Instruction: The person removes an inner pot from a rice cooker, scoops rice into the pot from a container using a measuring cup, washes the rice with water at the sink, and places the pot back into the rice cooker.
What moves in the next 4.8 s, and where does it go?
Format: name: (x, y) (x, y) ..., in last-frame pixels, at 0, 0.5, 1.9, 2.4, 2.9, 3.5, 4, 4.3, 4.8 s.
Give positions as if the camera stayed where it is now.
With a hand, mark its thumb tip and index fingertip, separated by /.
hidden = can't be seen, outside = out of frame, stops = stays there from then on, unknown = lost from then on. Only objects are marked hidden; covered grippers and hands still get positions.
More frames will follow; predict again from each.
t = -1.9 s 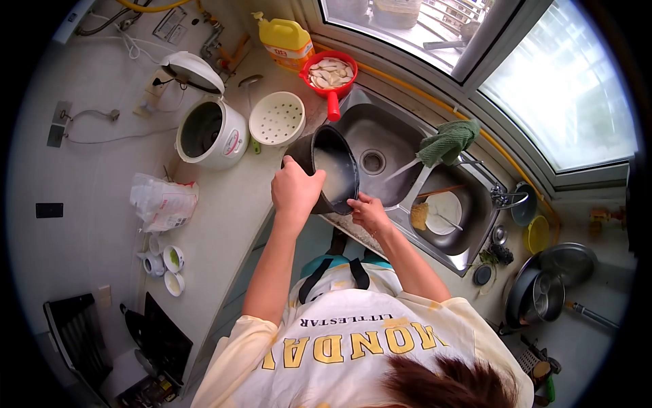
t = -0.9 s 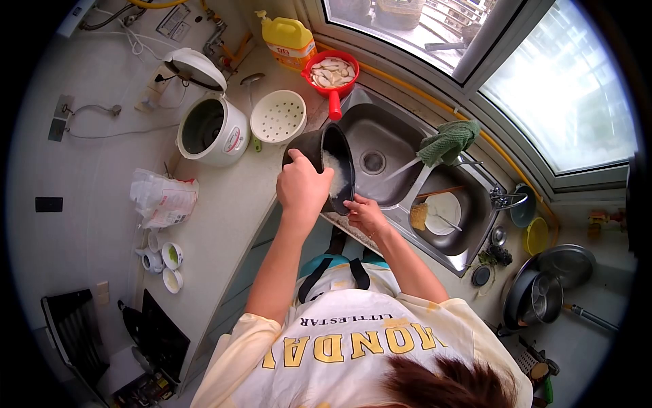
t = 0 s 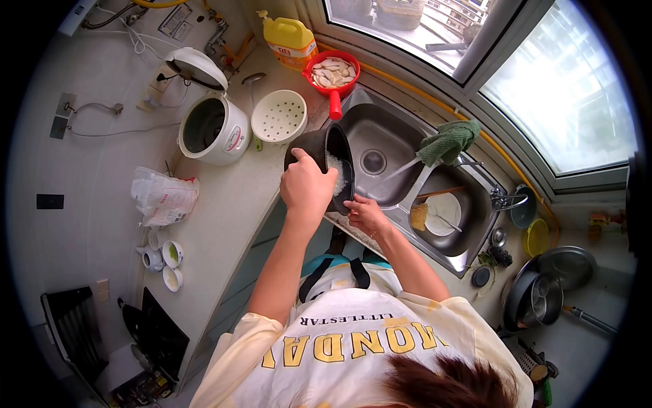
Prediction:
black inner rice cooker pot: (324, 167) (323, 166) (337, 189) (341, 190) (369, 195) (379, 199) (379, 203) (378, 200) (377, 197)
right hand: (345, 202)/(351, 203) (344, 201)/(347, 201) (392, 170)/(386, 153) (400, 157)/(398, 150) (399, 176)/(397, 166) (371, 210)/(375, 206) (391, 171)/(385, 172) (396, 168)/(390, 167) (394, 165)/(389, 164)

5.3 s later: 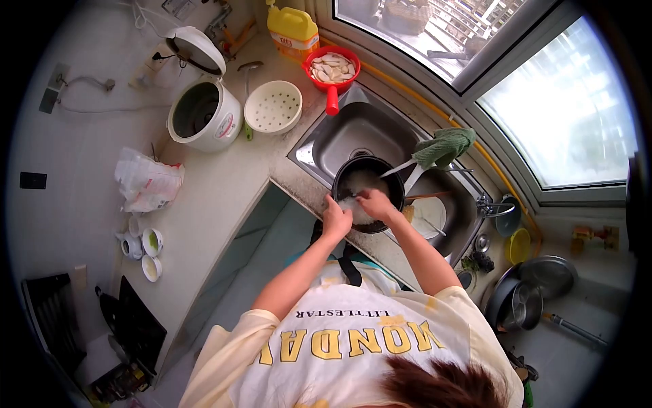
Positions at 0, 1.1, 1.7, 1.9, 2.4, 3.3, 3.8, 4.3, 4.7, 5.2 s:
black inner rice cooker pot: (368, 192) (365, 197) (369, 195) (369, 194) (367, 192) (343, 173) (345, 174) (243, 201) (198, 216) (198, 215)
left hand: (347, 210)/(330, 195) (342, 215)/(324, 201) (348, 209)/(336, 197) (349, 208)/(334, 197) (350, 211)/(352, 209) (337, 194)/(325, 196) (337, 195)/(326, 194) (241, 237)/(245, 226) (199, 245)/(201, 235) (186, 271)/(195, 270)
right hand: (361, 201)/(362, 198) (383, 170)/(375, 170) (409, 160)/(401, 153) (406, 161)/(398, 157) (451, 165)/(464, 166) (361, 205)/(364, 201) (363, 206)/(367, 200) (347, 188)/(348, 184) (209, 209)/(209, 202) (216, 216)/(212, 205)

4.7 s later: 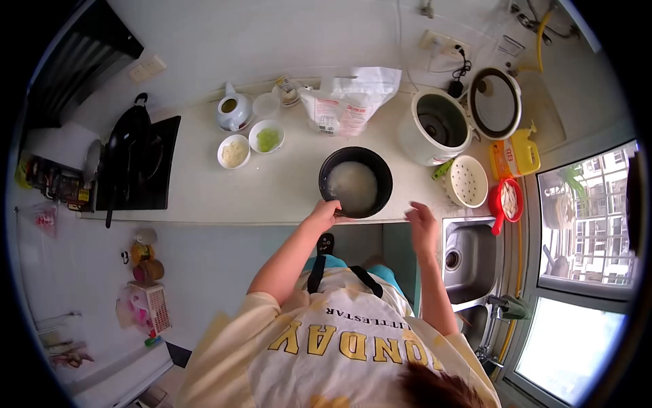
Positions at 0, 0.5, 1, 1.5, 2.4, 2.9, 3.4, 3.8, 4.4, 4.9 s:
black inner rice cooker pot: (356, 183) (353, 181) (353, 181) (353, 181) (353, 181) (353, 181) (353, 181) (353, 180) (402, 189) (465, 226)
left hand: (341, 208)/(346, 201) (300, 213)/(296, 213) (283, 251)/(284, 254) (279, 257)/(281, 259) (272, 265)/(276, 265) (267, 259)/(274, 257) (268, 247)/(274, 247) (319, 199)/(318, 200) (381, 196)/(373, 173) (466, 227)/(464, 199)
right hand: (413, 213)/(413, 205) (362, 197)/(364, 184) (348, 182)/(347, 167) (344, 173)/(340, 170) (363, 190)/(366, 188) (362, 176)/(364, 164) (360, 180)/(362, 169) (363, 178)/(361, 168) (450, 250)/(451, 245) (460, 256)/(458, 254)

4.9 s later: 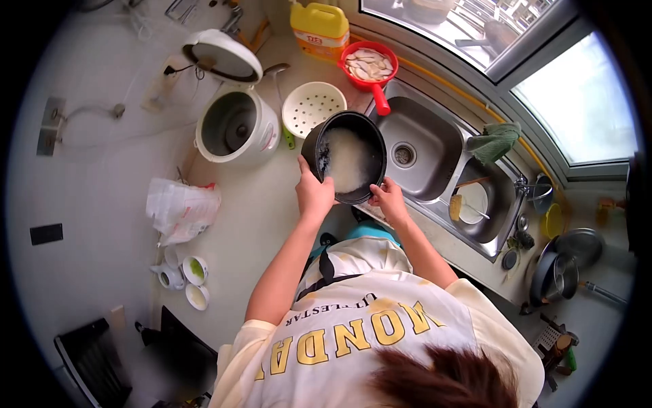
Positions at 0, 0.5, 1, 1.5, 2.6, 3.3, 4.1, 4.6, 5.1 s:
black inner rice cooker pot: (345, 157) (357, 147) (352, 151) (303, 175) (257, 229) stops
left hand: (325, 179)/(299, 158) (346, 164)/(318, 138) (342, 169)/(312, 143) (285, 207)/(278, 194) (256, 296)/(258, 298) (265, 309)/(266, 308) (288, 334)/(291, 330) (291, 342)/(293, 337) (292, 334)/(295, 329)
right hand: (371, 184)/(371, 182) (376, 181)/(375, 181) (373, 182)/(371, 183) (336, 190)/(337, 186) (273, 240)/(274, 233) (264, 249)/(262, 249) (203, 241)/(205, 245) (263, 242)/(247, 230) (261, 254)/(263, 249)

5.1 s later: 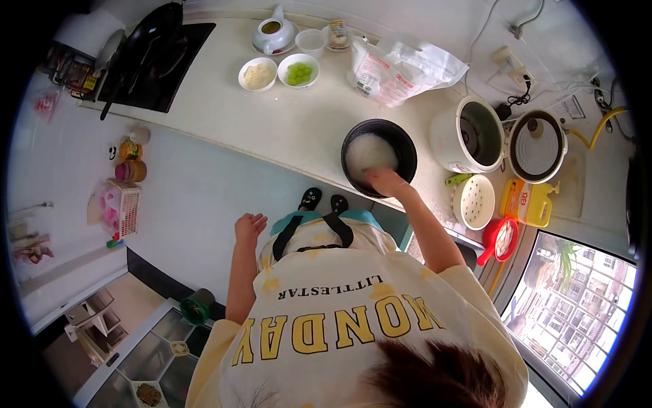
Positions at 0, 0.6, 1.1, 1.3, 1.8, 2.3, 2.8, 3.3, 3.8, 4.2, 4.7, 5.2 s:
left hand: (250, 214)/(254, 215) (248, 222)/(251, 221) (249, 221)/(253, 221) (252, 217)/(257, 217) (250, 214)/(255, 214) (256, 208)/(260, 208) (260, 241)/(263, 241) (267, 248)/(269, 248) (269, 253)/(271, 256) (274, 253)/(272, 256) stops
right hand: (366, 175)/(363, 172) (377, 154)/(372, 150) (381, 155)/(373, 151) (383, 151)/(377, 146) (390, 148)/(383, 145) (425, 135)/(416, 132) (386, 166)/(389, 156) (375, 149)/(372, 142) (388, 138)/(382, 137) (367, 158)/(362, 153) (355, 153)/(349, 154) (386, 156)/(385, 143)

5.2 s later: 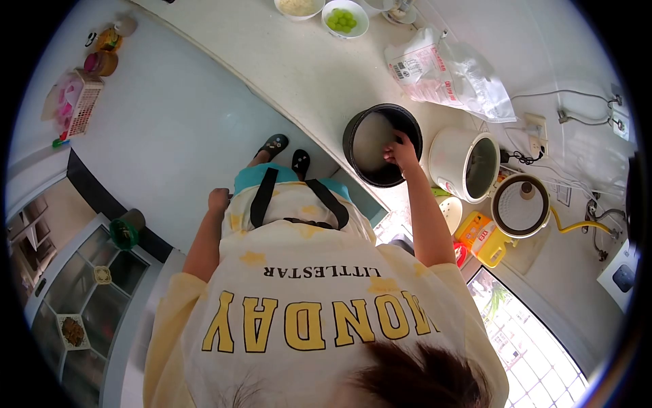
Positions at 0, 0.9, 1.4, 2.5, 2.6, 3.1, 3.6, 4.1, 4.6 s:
black inner rice cooker pot: (382, 145) (382, 145) (382, 145) (489, 164) (499, 165) (483, 165) (397, 147) (383, 143) (379, 138)
left hand: (228, 193)/(228, 195) (228, 199)/(227, 200) (237, 156)/(241, 160) (497, 155)/(494, 147) (506, 160)/(503, 151) (498, 165)/(494, 157) (392, 139)/(391, 132) (378, 114)/(379, 99) (379, 134)/(381, 114)
right hand: (390, 145)/(393, 131) (378, 153)/(376, 134) (385, 147)/(384, 137) (508, 243)/(511, 238) (523, 239)/(524, 232) (516, 234)/(521, 235) (417, 186)/(421, 189) (412, 181)/(410, 182) (402, 231)/(399, 228)

